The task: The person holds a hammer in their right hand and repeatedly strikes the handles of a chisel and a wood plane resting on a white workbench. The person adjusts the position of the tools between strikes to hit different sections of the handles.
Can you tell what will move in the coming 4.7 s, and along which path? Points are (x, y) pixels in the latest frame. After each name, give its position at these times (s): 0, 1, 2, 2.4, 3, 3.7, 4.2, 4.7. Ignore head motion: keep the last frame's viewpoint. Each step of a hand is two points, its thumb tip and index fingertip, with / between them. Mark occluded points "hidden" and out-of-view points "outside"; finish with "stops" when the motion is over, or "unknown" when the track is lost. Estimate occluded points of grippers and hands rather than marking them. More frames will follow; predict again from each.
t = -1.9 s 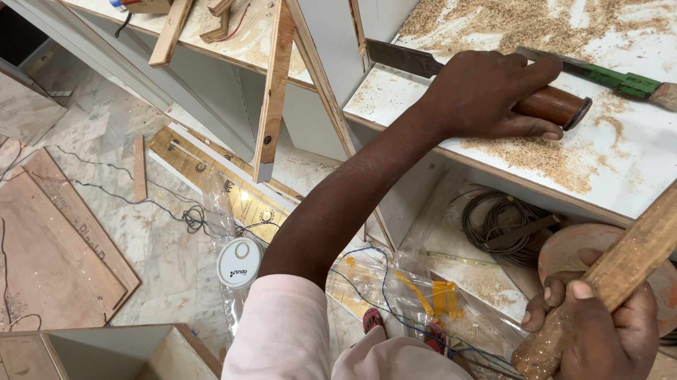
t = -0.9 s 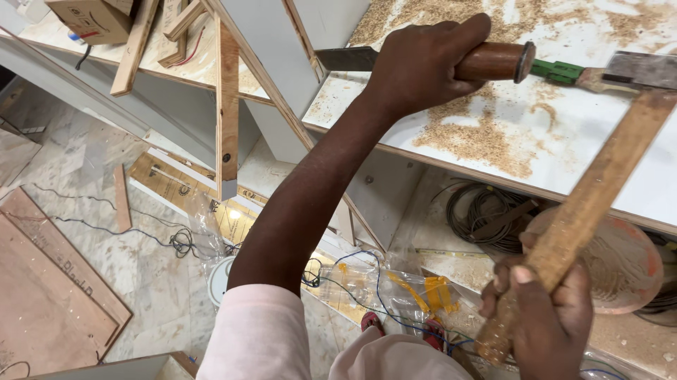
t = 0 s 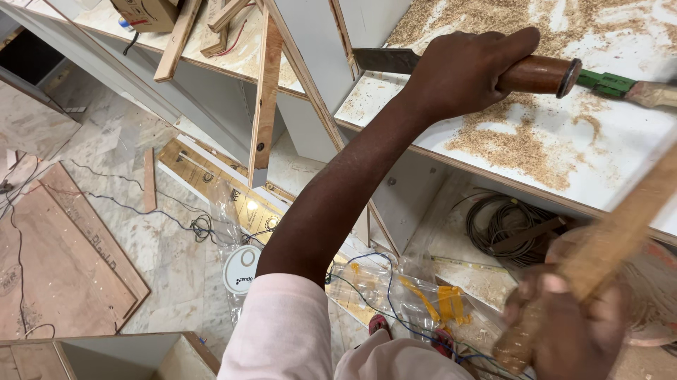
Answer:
wooden-handled hammer: (619, 232) (558, 199) (653, 239) (640, 231) (639, 215) (557, 220) (621, 220) (675, 324)
wide chisel with brown handle: (465, 69) (462, 72) (460, 80) (461, 79) (458, 73) (462, 74) (456, 79) (452, 76)
left hand: (515, 78)/(526, 51) (506, 82)/(517, 58) (506, 96)/(525, 66) (503, 87)/(523, 64) (506, 82)/(520, 55) (506, 88)/(521, 62) (505, 89)/(518, 67) (500, 86)/(518, 57)
right hand: (539, 276)/(544, 254) (560, 280)/(567, 256) (579, 290)/(588, 269) (566, 283)/(572, 263) (570, 286)/(570, 265) (641, 311)/(634, 285) (596, 289)/(588, 267) (623, 289)/(612, 269)

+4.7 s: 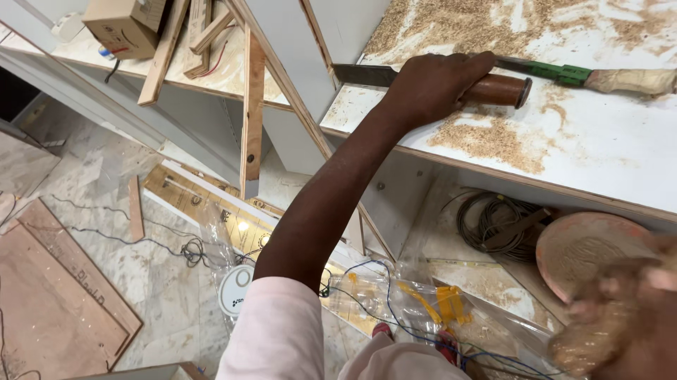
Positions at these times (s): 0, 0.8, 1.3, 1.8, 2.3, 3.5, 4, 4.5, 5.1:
wooden-handled hammer: (651, 296) (637, 276) (629, 263) (635, 215) (584, 228) (634, 213) (636, 246) (617, 231) outside
wide chisel with brown handle: (432, 83) (453, 88) (441, 87) (451, 86) (444, 89) (430, 86) (433, 88) (434, 87) (503, 91)
left hand: (475, 91)/(489, 63) (505, 125)/(512, 78) (497, 125)/(502, 75) (503, 120)/(506, 82) (506, 124)/(507, 85) (510, 117)/(509, 79) (513, 119)/(513, 80) (506, 120)/(507, 81) (570, 143)/(604, 99)
right hand: (602, 267)/(592, 251) (633, 271)/(628, 255) (610, 262)/(607, 242) (575, 271)/(573, 258) (565, 280)/(547, 259) (598, 267)/(563, 265) (548, 261)/(537, 252) (598, 286)/(572, 264) outside/(667, 313)

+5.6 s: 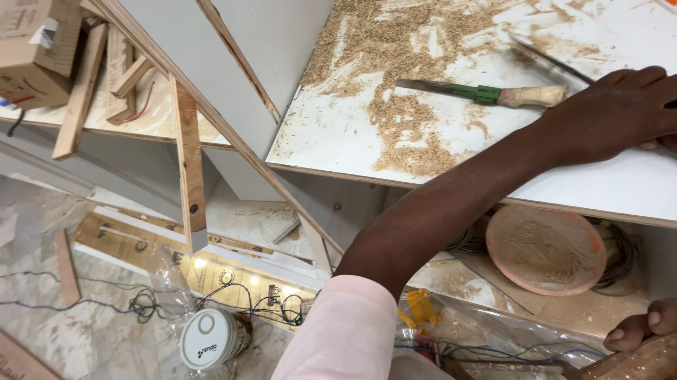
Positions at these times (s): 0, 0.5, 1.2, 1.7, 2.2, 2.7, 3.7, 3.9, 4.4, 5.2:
wooden-handled hammer: (651, 361) (607, 334) (593, 336) (576, 295) (558, 282) (555, 272) (436, 240) (438, 244) (431, 244) (428, 236)
wide chisel with brown handle: (613, 97) (569, 79) stops
narrow chisel with green band and cream handle: (482, 94) (475, 96) (392, 123) (329, 117) (321, 119) (349, 121) (362, 123) (360, 122) (351, 124) (348, 122)
left hand: (657, 135)/outside (494, 113)/(496, 84) (428, 122)/(442, 101) (381, 123)/(371, 86) (385, 130)/(363, 94) (407, 126)/(400, 94) (402, 134)/(397, 103) (401, 134)/(395, 104) (394, 134)/(391, 105) (393, 133)/(391, 103)
right hand: (673, 312)/(627, 302) (626, 285)/(590, 282) (596, 282)/(570, 283) (565, 270)/(544, 289) (539, 281)/(545, 249) (531, 282)/(538, 257) (403, 305)/(406, 269) (403, 307)/(408, 271) (400, 302)/(403, 275) (402, 289)/(404, 266)

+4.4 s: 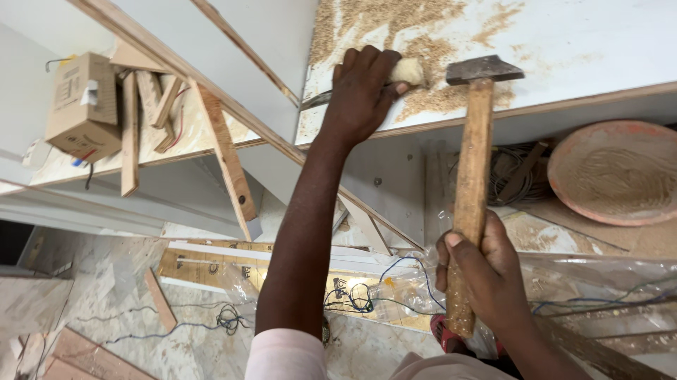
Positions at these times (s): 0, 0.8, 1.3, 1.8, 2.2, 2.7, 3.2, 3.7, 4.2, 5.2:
wooden-handled hammer: (473, 177) (468, 172) (459, 170) (484, 162) (487, 156) (531, 141) (506, 159) (528, 150) (587, 165) (469, 166)
right hand: (456, 239)/(453, 216) (455, 227)/(452, 208) (454, 212)/(443, 194) (481, 202)/(468, 189) (479, 200)/(470, 186) (505, 203)/(492, 183) (492, 209)/(481, 191) (509, 204)/(497, 183) (519, 197)/(518, 186) (474, 204)/(464, 195)

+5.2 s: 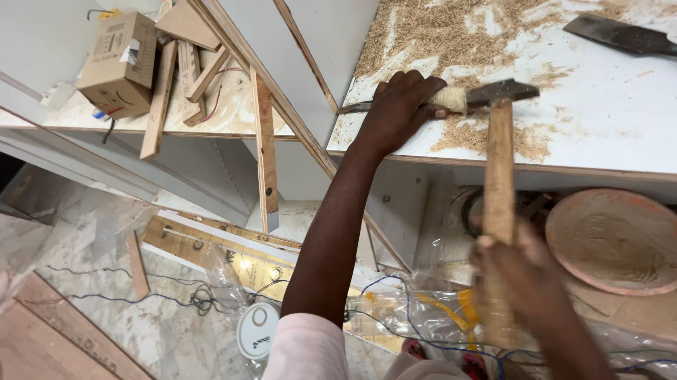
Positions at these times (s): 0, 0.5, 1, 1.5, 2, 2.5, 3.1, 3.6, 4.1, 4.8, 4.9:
wooden-handled hammer: (499, 198) (562, 204) (560, 207) (586, 201) (567, 197) (615, 190) (572, 203) (556, 197) (556, 198) (545, 198) (544, 198)
narrow chisel with green band and cream handle: (404, 103) (418, 105) (401, 105) (403, 103) (402, 105) (405, 99) stops
left hand: (444, 115)/(442, 86) (458, 123)/(460, 89) (442, 117)/(441, 85) (443, 116)/(441, 85) (441, 117)/(440, 87) (453, 113)/(452, 84) (445, 101)/(451, 74) stops
right hand: (498, 236)/(487, 225) (541, 248)/(528, 233) (540, 252)/(528, 235) (569, 247)/(553, 237) (541, 236)/(531, 224) (573, 238)/(560, 224) (547, 248)/(535, 236) (533, 246)/(522, 232) (531, 245)/(521, 230) (523, 245)/(513, 228) (522, 244)/(512, 228)

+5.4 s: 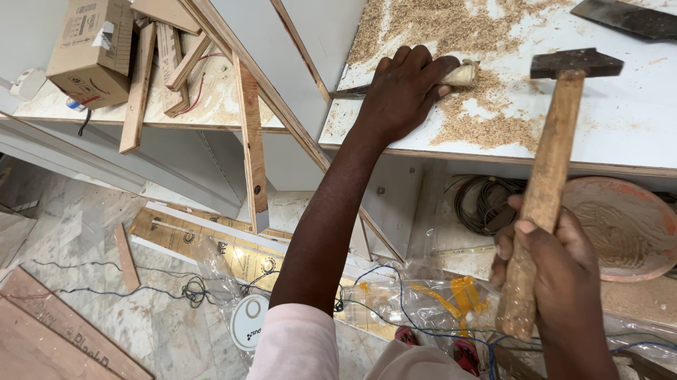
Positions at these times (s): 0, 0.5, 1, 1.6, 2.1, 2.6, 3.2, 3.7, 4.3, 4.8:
wooden-handled hammer: (546, 179) (637, 183) (585, 165) (573, 176) (588, 175) (554, 173) (550, 174) (499, 182) (659, 191) (666, 208)
left hand: (449, 91)/(455, 64) (448, 91)/(453, 65) (447, 91)/(450, 64) (454, 83)/(465, 60) (456, 95)/(459, 51) (448, 97)/(453, 55) (445, 99)/(451, 57) (447, 95)/(448, 55) (445, 96)/(438, 64) (443, 97)/(440, 63)
right hand: (522, 225)/(510, 207) (582, 203)/(567, 189) (540, 196)/(534, 191) (562, 210)/(535, 198) (564, 225)/(549, 204) (540, 221)/(523, 203) (535, 222)/(519, 205) (495, 217)/(484, 204) (604, 211)/(587, 195) (612, 199)/(589, 188)

